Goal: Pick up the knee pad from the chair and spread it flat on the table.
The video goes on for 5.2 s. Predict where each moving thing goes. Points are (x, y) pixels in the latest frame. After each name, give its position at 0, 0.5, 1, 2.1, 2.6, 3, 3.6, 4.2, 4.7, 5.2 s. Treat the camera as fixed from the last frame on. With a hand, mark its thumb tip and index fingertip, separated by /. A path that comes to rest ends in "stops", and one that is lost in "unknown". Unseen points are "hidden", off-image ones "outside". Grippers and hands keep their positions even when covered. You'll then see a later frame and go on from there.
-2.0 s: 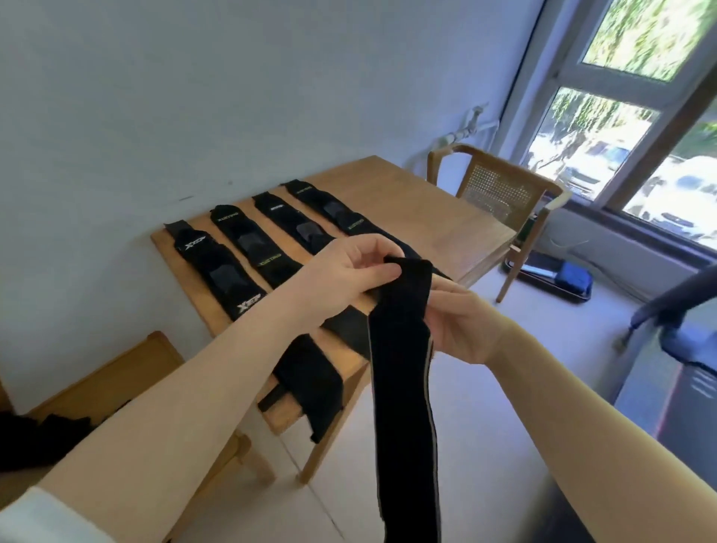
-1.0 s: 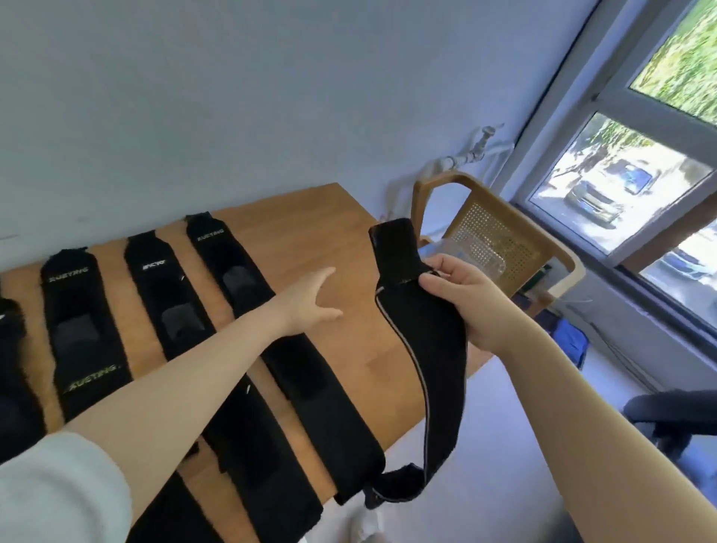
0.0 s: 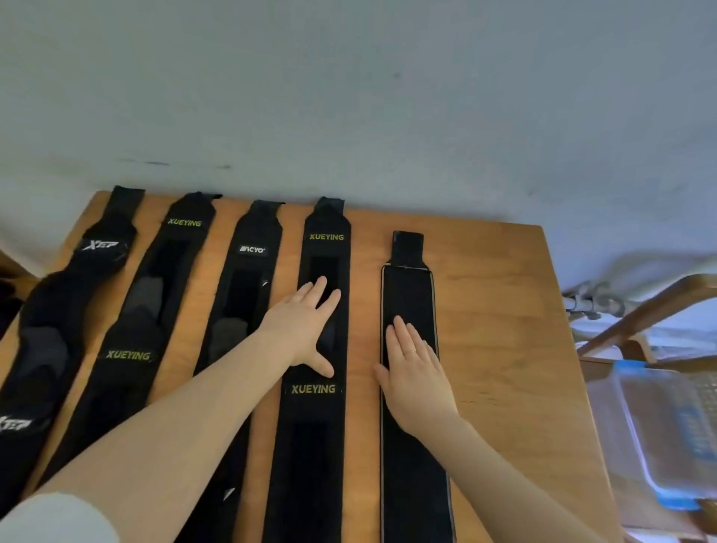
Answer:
black knee wrap with pale edging: (412, 409) (408, 380) stops
black BOKEERSI knee wrap: (104, 403) (104, 403) (104, 403) (104, 403) (3, 405) outside outside outside outside outside
left hand: (335, 367)/(342, 282) (337, 375)/(341, 289) (53, 489)/(65, 401) outside outside outside outside outside outside unknown
right hand: (378, 354)/(392, 315) (371, 300)/(391, 262) (101, 444)/(110, 400) outside outside/(4, 379) outside outside outside outside unknown

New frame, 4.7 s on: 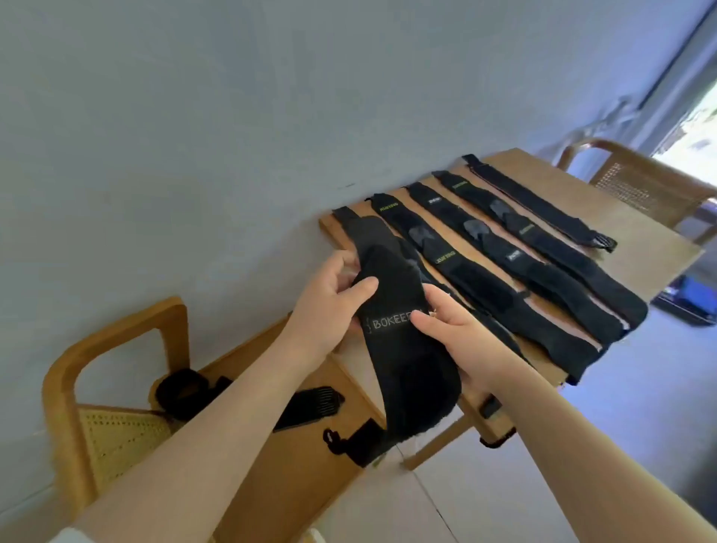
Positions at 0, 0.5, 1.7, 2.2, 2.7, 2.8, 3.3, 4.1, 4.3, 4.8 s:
black BOKEERSI knee wrap: (412, 369) outside (636, 207) (585, 209) (575, 206) (577, 206) (562, 193) stops
left hand: (373, 271)/(378, 261) (681, 264)/(693, 272) (579, 226)/(544, 186) (569, 235)/(534, 199) (570, 234)/(539, 199) (570, 234)/(539, 199) (526, 243)/(503, 214) (260, 441)/(228, 414) (190, 428)/(168, 408) (194, 429)/(181, 415)
right hand: (405, 310)/(395, 288) outside (601, 162)/(590, 155) (553, 176)/(542, 164) (541, 191)/(530, 179) (540, 188)/(529, 177) (538, 221)/(516, 203) (300, 370)/(288, 370) (249, 378)/(244, 378) (227, 400)/(223, 382)

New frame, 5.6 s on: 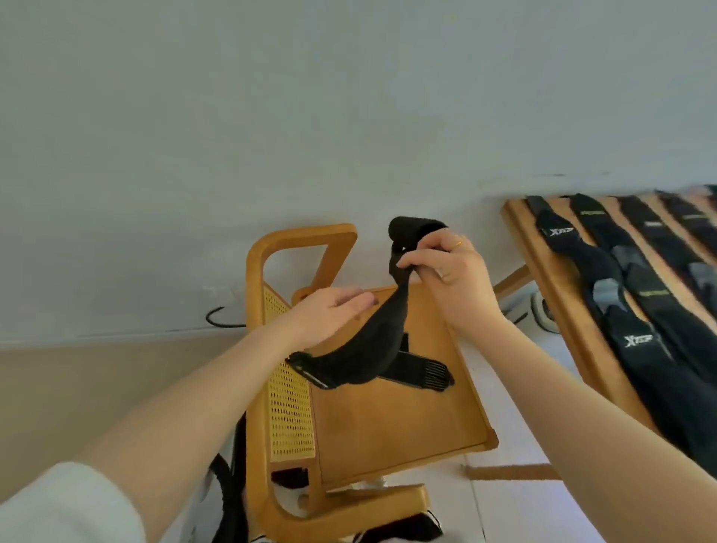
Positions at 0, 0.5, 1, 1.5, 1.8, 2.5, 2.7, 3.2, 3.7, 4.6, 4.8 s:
black MANUEKLEAR knee wrap: (381, 319) (433, 350) (455, 344) (444, 419) (435, 376) (602, 429) outside outside outside outside outside
left hand: (377, 297)/(382, 296) (441, 308)/(437, 288) (428, 237)/(434, 234) (407, 402)/(443, 357) (420, 306)/(423, 309) (563, 307)/(587, 276) outside outside outside outside outside
right hand: (417, 260)/(400, 262) (512, 308)/(506, 265) (457, 354)/(459, 343) (437, 363)/(431, 362) (485, 325)/(469, 332) (640, 342)/(614, 304) outside outside outside outside outside

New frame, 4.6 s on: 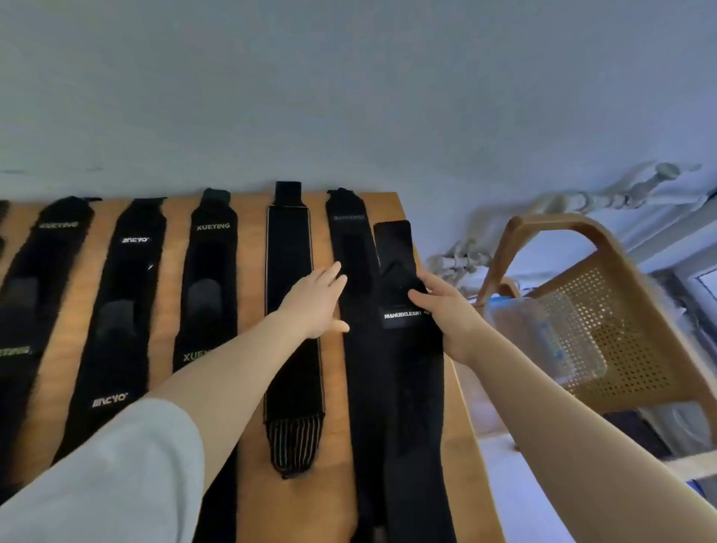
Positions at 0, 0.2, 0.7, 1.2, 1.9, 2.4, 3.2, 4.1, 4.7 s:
black MANUEKLEAR knee wrap: (414, 386) (397, 398) (383, 396) (385, 400) (377, 419) (379, 417) (384, 425) (379, 411) (379, 411)
left hand: (348, 322)/(345, 269) (350, 330)/(343, 276) (346, 325)/(345, 276) (342, 295)/(358, 276) (371, 334)/(357, 275) (376, 370)/(381, 346) (384, 476)/(360, 385) outside outside
right hand: (406, 295)/(393, 281) (385, 307)/(372, 298) (375, 301)/(375, 298) (375, 297)/(380, 318) (377, 394)/(397, 392) (382, 399)/(409, 408) (404, 515)/(437, 505) outside outside

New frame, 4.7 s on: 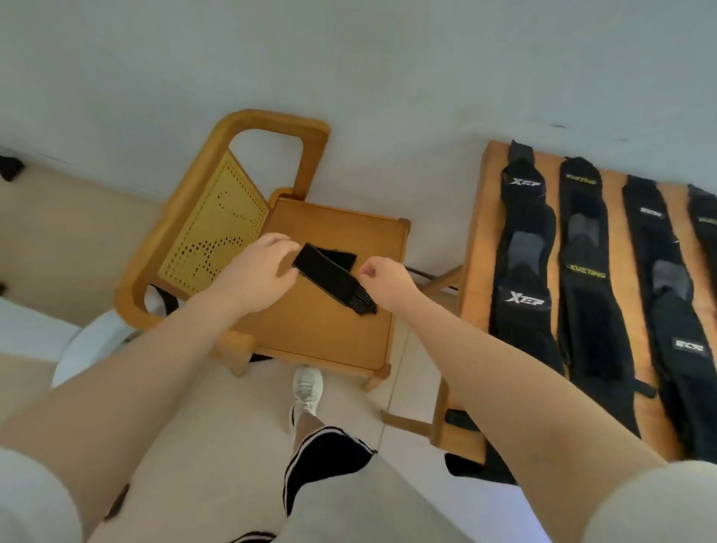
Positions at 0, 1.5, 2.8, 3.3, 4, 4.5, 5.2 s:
black knee wrap with pale edging: (334, 278) (332, 185) (349, 291) outside outside outside outside
left hand: (297, 265)/(300, 241) (311, 205)/(337, 178) (317, 228)/(322, 234) outside outside outside outside
right hand: (363, 270)/(359, 275) (334, 170)/(326, 165) (366, 283)/(363, 283) outside outside outside outside

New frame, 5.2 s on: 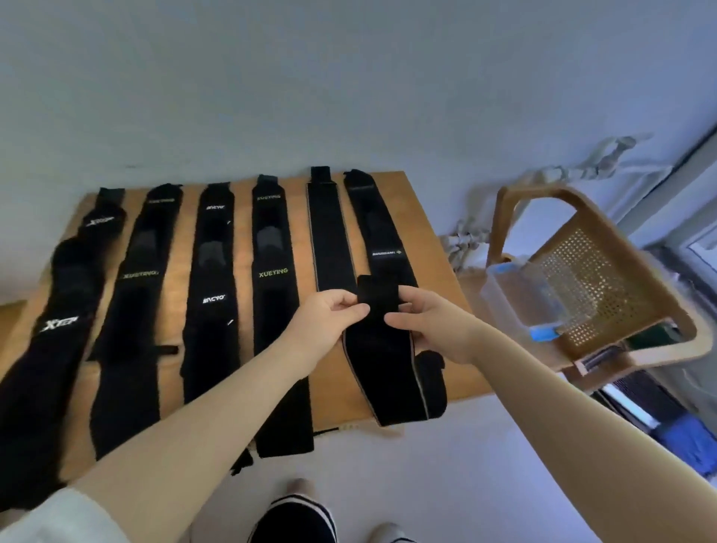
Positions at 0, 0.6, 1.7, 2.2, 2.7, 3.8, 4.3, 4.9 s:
black knee wrap with pale edging: (387, 358) (359, 323) (358, 338) (349, 338) (358, 343) (358, 330) (363, 322) (363, 322)
left hand: (369, 304)/(370, 303) (329, 234)/(330, 224) (317, 246)/(326, 233) (321, 247)/(324, 234) (329, 256)/(318, 230) (355, 334)/(352, 288) (75, 348)/(85, 329) (29, 303)/(36, 272)
right hand: (383, 317)/(368, 297) (332, 226)/(337, 223) (331, 240)/(348, 238) (332, 265)/(344, 269) (350, 300)/(360, 293) (356, 341)/(357, 320) (138, 329)/(140, 321) (62, 297)/(96, 279)

